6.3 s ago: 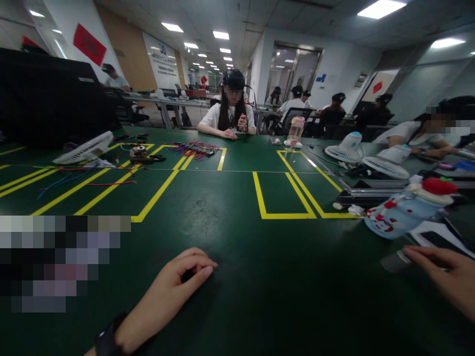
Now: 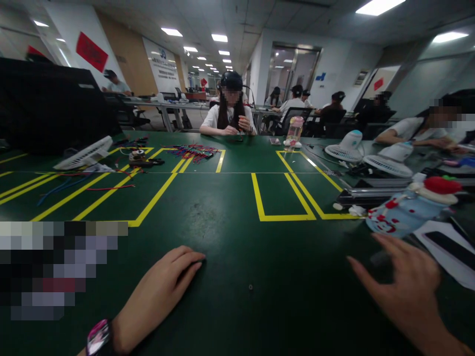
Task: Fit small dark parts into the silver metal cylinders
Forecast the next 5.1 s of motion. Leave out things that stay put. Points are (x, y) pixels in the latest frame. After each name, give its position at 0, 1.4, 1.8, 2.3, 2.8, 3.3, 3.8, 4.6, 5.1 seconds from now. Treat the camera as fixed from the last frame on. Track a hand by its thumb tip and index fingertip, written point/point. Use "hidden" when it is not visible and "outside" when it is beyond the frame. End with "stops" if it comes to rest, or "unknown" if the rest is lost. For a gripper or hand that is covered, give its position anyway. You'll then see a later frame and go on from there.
silver metal cylinder: (381, 259) hidden (270, 278) (262, 274) (262, 274) (263, 277) (353, 248) (389, 256) (389, 256)
small dark ring-shaped part: (251, 288) (251, 288) (251, 288) (251, 288) (251, 288) (251, 288) (251, 288) (297, 248) hidden
left hand: (199, 266)/(207, 256) (199, 268)/(209, 255) (201, 270)/(209, 258) (258, 268)/(266, 270) (244, 277)/(251, 282) (246, 279)/(254, 282) (196, 259)/(206, 251) (187, 262)/(195, 256) (189, 263)/(196, 259)

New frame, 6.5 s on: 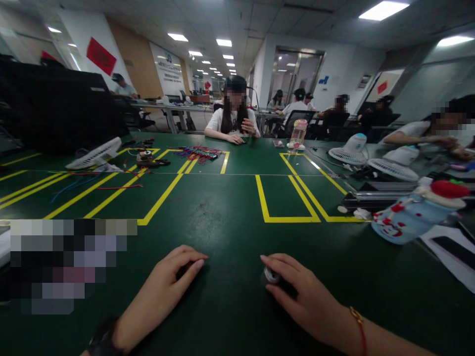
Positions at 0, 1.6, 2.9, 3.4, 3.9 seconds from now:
silver metal cylinder: (270, 276) (393, 260) stops
left hand: (204, 265)/(213, 259) (200, 264)/(206, 259) (202, 270)/(208, 266) stops
right hand: (274, 291)/(263, 257) (379, 262)/(397, 237) unknown

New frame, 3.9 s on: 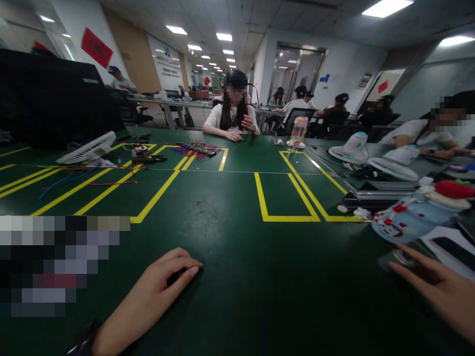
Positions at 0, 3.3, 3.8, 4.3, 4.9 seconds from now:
silver metal cylinder: (396, 261) (394, 263) (397, 262) (271, 282) (275, 277)
left hand: (195, 272)/(205, 266) (181, 269)/(186, 261) (180, 270)/(187, 262) (181, 272)/(187, 263) (261, 268)/(266, 269)

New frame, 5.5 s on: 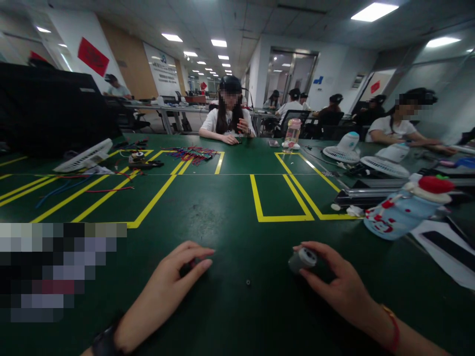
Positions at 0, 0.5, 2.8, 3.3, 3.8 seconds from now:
silver metal cylinder: (303, 260) (380, 259) stops
left hand: (207, 263)/(216, 251) (177, 267)/(188, 255) (176, 270)/(186, 260) stops
right hand: (309, 272)/(305, 245) (370, 270)/(382, 240) unknown

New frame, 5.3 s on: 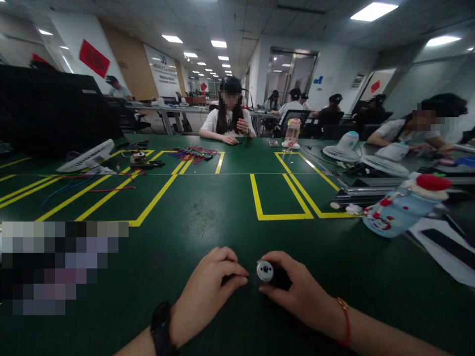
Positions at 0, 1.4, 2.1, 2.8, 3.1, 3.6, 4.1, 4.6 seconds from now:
silver metal cylinder: (265, 271) (382, 251) (380, 251) (378, 252) (378, 252) (373, 246) (265, 270) (265, 270)
small dark ring-shaped part: (247, 278) (246, 278) (334, 231) hidden hidden hidden (265, 270) (265, 269)
left hand: (244, 278)/(249, 280) (178, 259)/(184, 254) (180, 263)/(186, 262) (182, 263)/(187, 261) (181, 264)/(187, 261) (181, 265)/(188, 262) (193, 267)/(200, 261) (259, 259)/(265, 266)
right hand: (266, 291)/(261, 263) (378, 256)/(389, 237) (338, 243)/(336, 235) (392, 244)/(398, 246) (393, 244)/(395, 245) (373, 256)/(374, 238) (268, 290)/(257, 253) (265, 290)/(262, 263)

